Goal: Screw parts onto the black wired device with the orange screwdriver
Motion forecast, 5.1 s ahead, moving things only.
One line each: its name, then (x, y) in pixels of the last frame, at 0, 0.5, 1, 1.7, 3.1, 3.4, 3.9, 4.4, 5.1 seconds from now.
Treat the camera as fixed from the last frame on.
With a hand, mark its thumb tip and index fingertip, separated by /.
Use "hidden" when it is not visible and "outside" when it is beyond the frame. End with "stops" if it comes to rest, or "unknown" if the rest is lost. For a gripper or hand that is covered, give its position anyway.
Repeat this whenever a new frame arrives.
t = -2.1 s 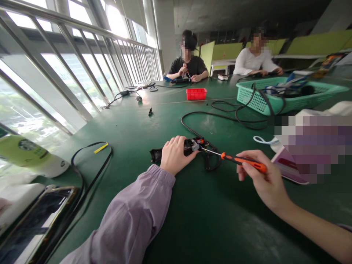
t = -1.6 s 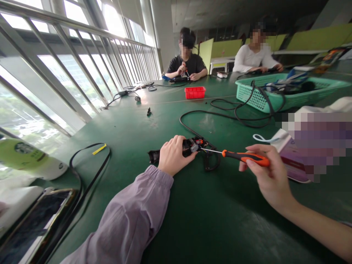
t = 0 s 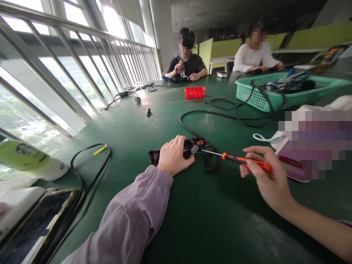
right hand: (247, 161)/(246, 153) (245, 162)/(249, 150) (245, 161)/(248, 149) (242, 163)/(241, 154) (244, 161)/(246, 150) (242, 164)/(244, 154) (241, 164)/(244, 153) (240, 165)/(238, 157) (239, 165)/(237, 158)

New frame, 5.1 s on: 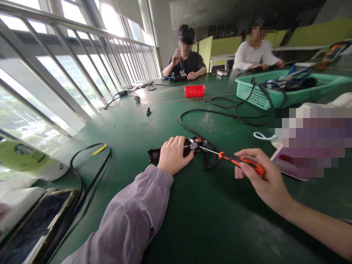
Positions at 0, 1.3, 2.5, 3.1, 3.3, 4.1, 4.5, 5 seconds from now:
right hand: (239, 164)/(237, 157) (237, 167)/(238, 157) (236, 167)/(234, 162) (235, 170)/(234, 164) (236, 168)/(234, 160) (234, 172)/(231, 166) (233, 173)/(230, 166) (236, 169)/(234, 162)

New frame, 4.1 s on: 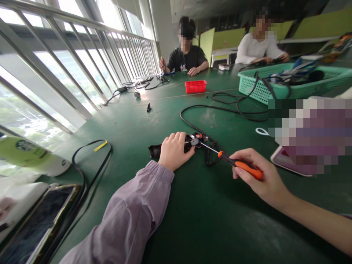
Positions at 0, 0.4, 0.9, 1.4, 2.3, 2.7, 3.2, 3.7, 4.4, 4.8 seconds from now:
orange and black screwdriver: (231, 161) (230, 161) (233, 156) (233, 152) (232, 159) (232, 158) (234, 153) (234, 150) (234, 155) (233, 153)
right hand: (235, 168)/(232, 162) (234, 168)/(231, 162) (237, 165)/(236, 157) (239, 162)/(243, 149) (236, 166)/(237, 158) (237, 164)/(236, 156) (239, 161)/(242, 150) (242, 160)/(247, 144) (244, 161)/(245, 148) (243, 162)/(244, 150)

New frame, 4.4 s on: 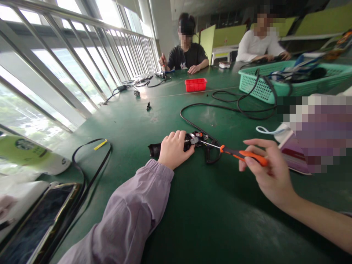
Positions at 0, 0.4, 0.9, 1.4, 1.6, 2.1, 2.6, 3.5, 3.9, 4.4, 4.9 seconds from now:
orange and black screwdriver: (234, 153) (233, 152) (233, 156) (234, 153) (233, 157) (232, 156) (233, 150) (227, 165) (219, 182) (217, 185) (216, 185)
black wired device: (179, 144) (178, 144) (178, 145) (180, 144) (179, 145) (178, 145) (179, 144) (178, 146) (170, 155) (99, 168) (85, 172)
left hand: (192, 144)/(186, 138) (192, 144)/(186, 138) (192, 144)/(186, 138) (192, 144)/(186, 138) (192, 144)/(186, 138) (192, 144)/(186, 138) (192, 145)/(186, 138) (190, 150)/(186, 138) (182, 158)/(176, 142) (113, 165)/(103, 152) (95, 167)/(90, 155)
right hand: (245, 159)/(245, 146) (243, 160)/(244, 148) (243, 160)/(241, 149) (242, 161)/(244, 149) (241, 162)/(239, 152) (239, 162)/(240, 152) (241, 161)/(244, 149) (227, 179)/(219, 169) (224, 202)/(215, 192) (226, 204)/(214, 195) (225, 202)/(213, 195)

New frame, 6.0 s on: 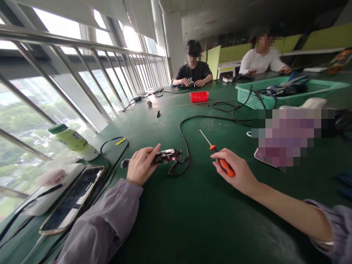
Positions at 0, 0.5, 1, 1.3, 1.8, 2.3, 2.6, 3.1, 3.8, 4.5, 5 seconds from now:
orange and black screwdriver: (217, 154) (213, 132) (201, 132) (201, 132) (201, 132) (204, 131) (204, 131) (204, 131) (203, 132) (203, 132) (201, 134)
black wired device: (155, 158) (185, 137) (182, 138) (182, 138) (181, 138) (183, 137) (186, 135) (187, 134) (186, 136) stops
left hand: (155, 158)/(158, 145) (187, 140)/(184, 132) (163, 144)/(166, 140) (137, 150)/(142, 146) (177, 158)/(181, 155) (194, 150)/(197, 150) (188, 139)/(191, 138) (191, 136)/(194, 135) (191, 137)/(192, 138) (192, 154)/(195, 155) (191, 153)/(193, 152)
right hand: (216, 165)/(212, 160) (210, 142)/(207, 134) (203, 142)/(197, 134) (203, 142)/(197, 135) (202, 143)/(196, 135) (199, 143)/(199, 135) (198, 144)/(199, 136) (200, 142)/(199, 136) (200, 142)/(199, 136) (202, 140)/(199, 135) (200, 142)/(197, 137)

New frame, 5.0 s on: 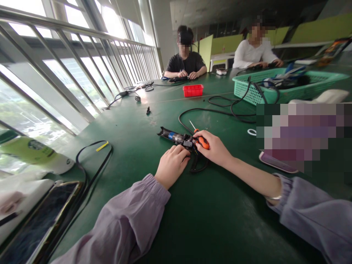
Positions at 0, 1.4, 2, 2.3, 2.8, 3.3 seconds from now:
orange and black screwdriver: (199, 136) (198, 135) (199, 136) (199, 136) (208, 132) (208, 137)
left hand: (188, 158)/(190, 157) (191, 147)/(194, 146) (190, 146)/(193, 145) (190, 149)/(194, 147) (187, 146)/(186, 133) (188, 147)/(185, 135)
right hand: (198, 145)/(194, 139) (197, 146)/(194, 139) (197, 146)/(193, 140) (198, 146)/(194, 138) (212, 125)/(209, 133) (211, 128)/(210, 140)

